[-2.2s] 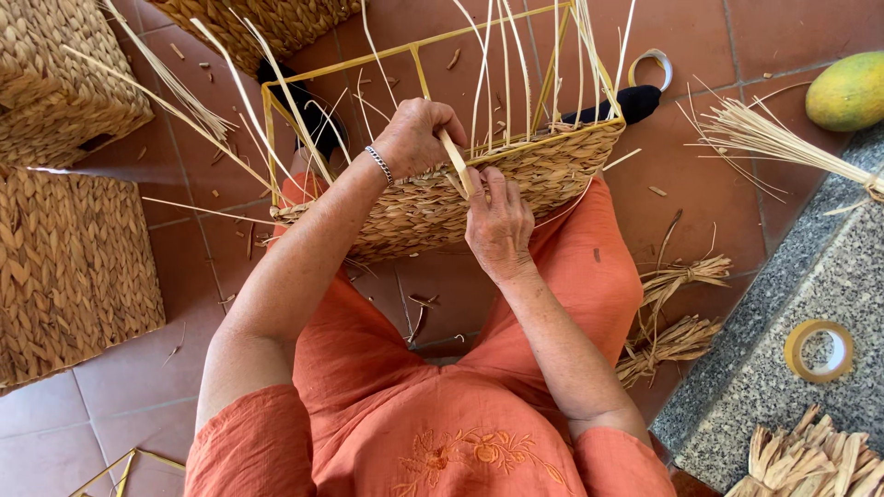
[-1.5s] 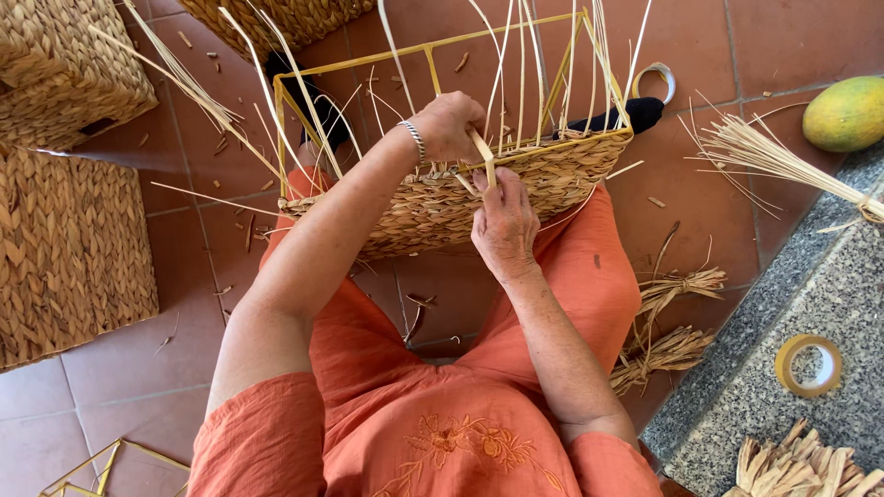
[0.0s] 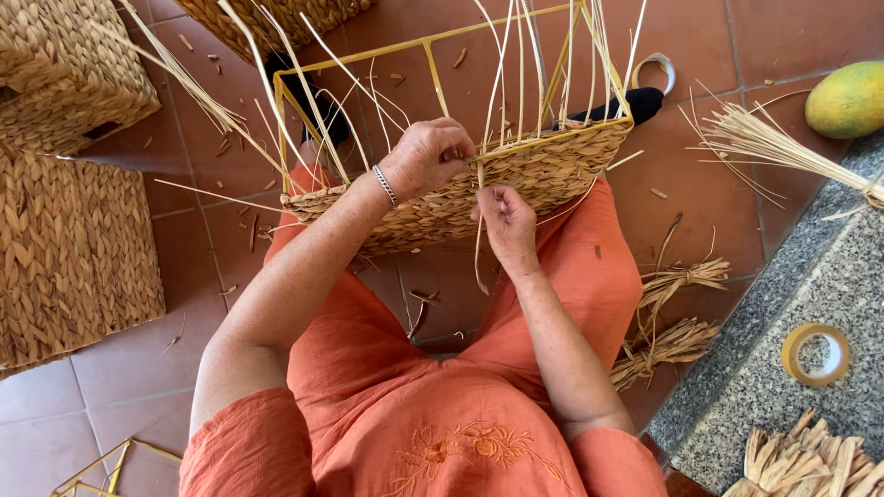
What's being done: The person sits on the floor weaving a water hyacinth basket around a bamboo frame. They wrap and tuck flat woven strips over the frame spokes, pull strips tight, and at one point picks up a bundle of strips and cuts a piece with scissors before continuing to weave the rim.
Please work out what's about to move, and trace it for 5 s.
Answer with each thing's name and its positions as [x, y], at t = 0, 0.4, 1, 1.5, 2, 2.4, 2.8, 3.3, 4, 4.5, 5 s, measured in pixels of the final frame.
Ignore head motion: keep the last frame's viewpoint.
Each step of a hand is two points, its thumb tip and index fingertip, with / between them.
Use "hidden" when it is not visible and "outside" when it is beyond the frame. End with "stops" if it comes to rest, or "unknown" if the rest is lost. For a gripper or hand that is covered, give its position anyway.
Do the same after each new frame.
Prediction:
flat water hyacinth weaving strip: [481, 221] [492, 224] [538, 151] [473, 154] [476, 150] [490, 149] [484, 147] [479, 145] [504, 195] [487, 180] [543, 198]
left hand: [469, 168]/[469, 155] [466, 167]/[464, 160] [438, 134]/[452, 93] [462, 126]/[471, 115] [474, 139]/[468, 127] [481, 142]/[474, 125] [481, 146]/[482, 132] [482, 145]/[482, 137] [471, 163]/[480, 153] [475, 163]/[470, 145] [476, 158]/[479, 153]
right hand: [480, 195]/[477, 198] [483, 203]/[490, 215] [520, 189]/[511, 189] [502, 184]/[491, 179] [491, 192]/[490, 165] [494, 187]/[489, 160] [487, 179]/[492, 159] [490, 187]/[496, 189] [517, 228]/[529, 223] [487, 192]/[490, 201] [547, 183]/[538, 173]

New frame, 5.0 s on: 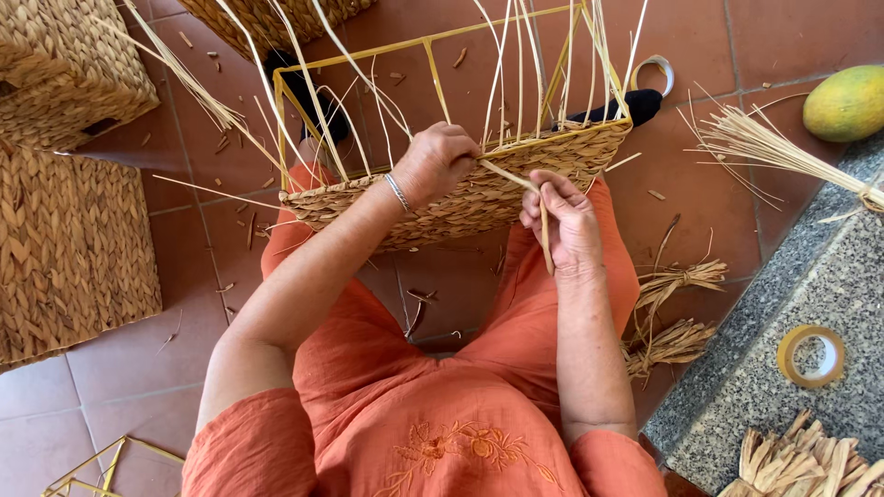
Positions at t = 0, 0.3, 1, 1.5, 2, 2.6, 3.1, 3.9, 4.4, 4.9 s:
flat water hyacinth weaving strip: [540, 200] [556, 158] [474, 140] [475, 142] [487, 146] [472, 141] [520, 185] [521, 174] [514, 217] [507, 136]
left hand: [473, 160]/[476, 154] [441, 116]/[447, 77] [458, 111]/[460, 108] [478, 133]/[484, 129] [484, 148]/[486, 138] [480, 142]/[492, 140] [474, 168]/[486, 156] [482, 140]/[478, 149] [476, 127]/[483, 131] [463, 82]/[485, 86]
right hand: [544, 186]/[535, 176] [535, 174]/[527, 175] [511, 175]/[507, 164] [501, 184]/[500, 156] [504, 187]/[501, 157] [501, 173]/[506, 175] [559, 216]/[563, 215] [510, 172]/[530, 186] [509, 206]/[510, 192] [518, 165]/[514, 181]

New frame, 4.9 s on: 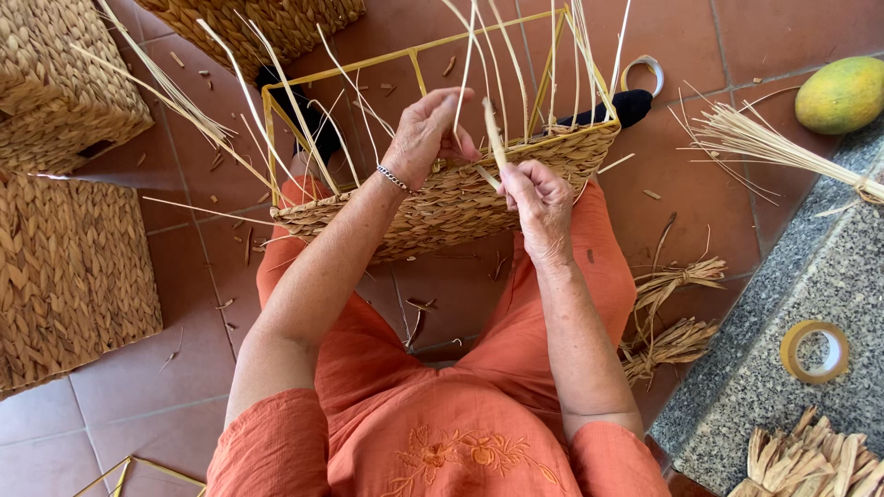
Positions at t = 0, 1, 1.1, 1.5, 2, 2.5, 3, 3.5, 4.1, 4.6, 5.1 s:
flat water hyacinth weaving strip: [496, 144] [484, 137] [485, 139] [490, 144] [487, 147] [495, 178] [495, 197] [492, 184] [537, 168] [488, 144] [478, 140]
left hand: [450, 92]/[472, 95] [478, 143]/[477, 133] [478, 147]/[479, 134] [488, 154]/[485, 140] [483, 153]/[488, 142] [473, 154]/[488, 149] [477, 169]/[476, 158] [481, 164]/[479, 159] [455, 131]/[473, 135] [481, 147]/[480, 120] [483, 121]/[483, 120]
right hand: [508, 172]/[505, 188] [488, 189]/[490, 165] [488, 191]/[488, 166] [492, 194]/[489, 165] [483, 172]/[493, 167] [511, 206]/[518, 202] [506, 231]/[511, 227] [492, 196]/[497, 199] [536, 178]/[523, 173] [501, 145]/[503, 168] [508, 171]/[511, 160]

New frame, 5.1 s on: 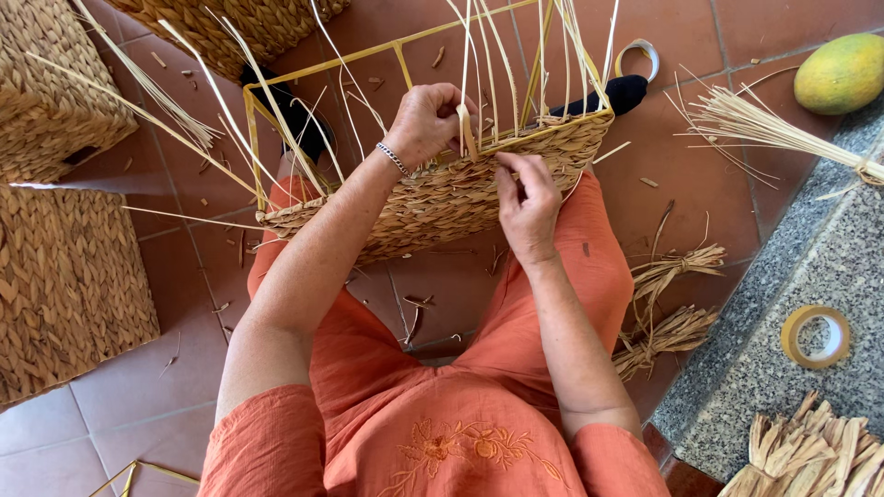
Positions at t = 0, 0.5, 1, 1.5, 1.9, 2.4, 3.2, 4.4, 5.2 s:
flat water hyacinth weaving strip: [467, 134] [470, 133] [477, 134] [473, 136] [494, 171] [495, 167] [493, 176] [476, 134] [475, 137]
left hand: [471, 114]/[471, 113] [485, 140]/[489, 132] [475, 142]/[484, 138] [483, 143]/[486, 135] [471, 156]/[489, 153] [483, 170]/[488, 146] [483, 139]/[477, 146] [486, 129]/[484, 117] [486, 145]/[482, 134]
right hand: [498, 165]/[501, 154] [497, 182]/[495, 153] [493, 176]/[498, 156] [490, 162]/[497, 160] [519, 193]/[521, 195] [499, 178]/[523, 167] [501, 190]/[512, 200] [487, 127]/[494, 141] [494, 180]/[494, 157]

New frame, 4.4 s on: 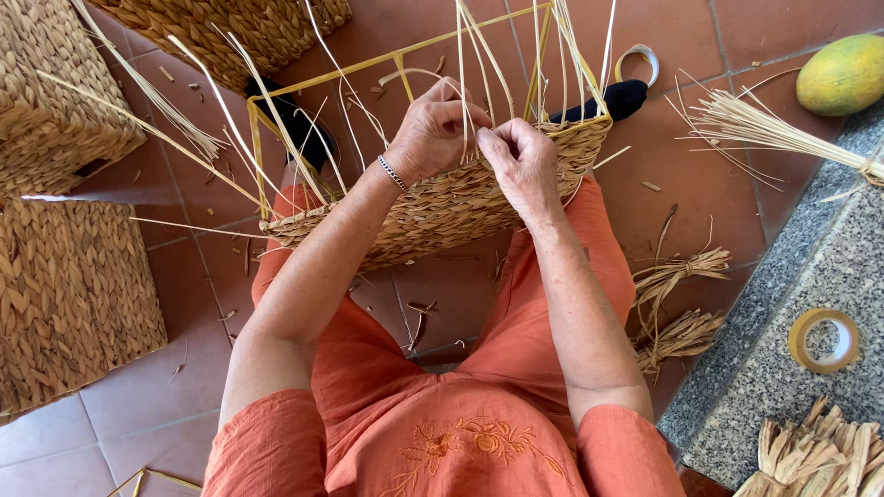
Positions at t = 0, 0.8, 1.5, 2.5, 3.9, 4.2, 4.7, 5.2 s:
flat water hyacinth weaving strip: [475, 142] [475, 145] [481, 147] [496, 173] [486, 141] [489, 141] stops
left hand: [486, 137]/[483, 125] [486, 152]/[482, 141] [489, 153]/[484, 146] [486, 169]/[488, 151] [486, 122]/[483, 128] [490, 120]/[479, 111] [455, 122]/[487, 106] [496, 115]/[496, 114]
right hand: [487, 134]/[493, 149] [494, 187]/[494, 164] [490, 170]/[499, 165] [493, 191]/[506, 188] [531, 135]/[526, 132] [520, 169]/[520, 162] [509, 183]/[513, 155] [512, 191]/[513, 157]

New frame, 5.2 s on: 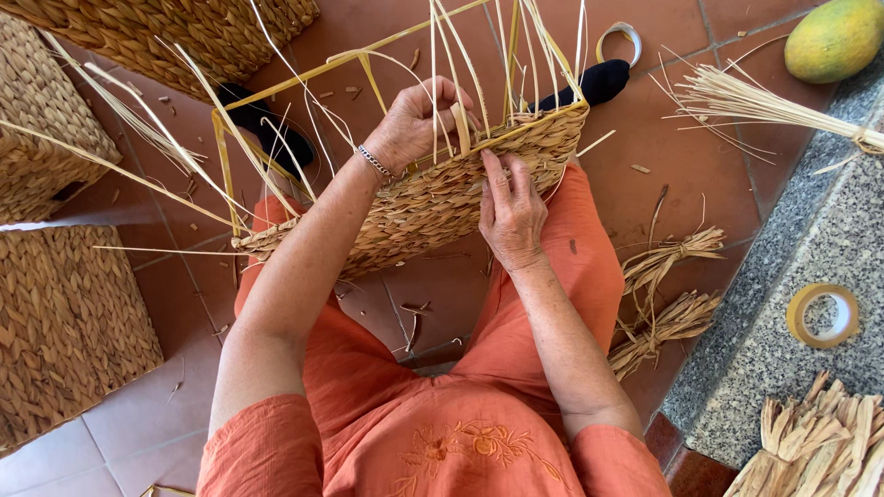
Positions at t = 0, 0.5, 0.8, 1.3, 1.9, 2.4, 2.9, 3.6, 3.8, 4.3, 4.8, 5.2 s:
flat water hyacinth weaving strip: [461, 128] [466, 134] [467, 134] [477, 138] [471, 142] [491, 155] [489, 161] [480, 127] [475, 133] stops
left hand: [467, 108]/[468, 107] [473, 135]/[475, 123] [478, 133]/[477, 121] [483, 137]/[476, 128] [473, 150]/[483, 144] [485, 137]/[478, 139] [468, 126]/[464, 138] [475, 138]/[473, 125] [472, 129]/[470, 115] [473, 127]/[480, 115] [471, 127]/[473, 121] [475, 129]/[471, 118]
right hand: [491, 185]/[487, 151] [489, 183]/[488, 152] [491, 184]/[489, 153] [483, 173]/[489, 150] [489, 163]/[496, 165] [495, 169]/[505, 161] [495, 165]/[510, 174] [491, 109]/[481, 123] [524, 116]/[499, 124] [497, 172]/[494, 147] stops

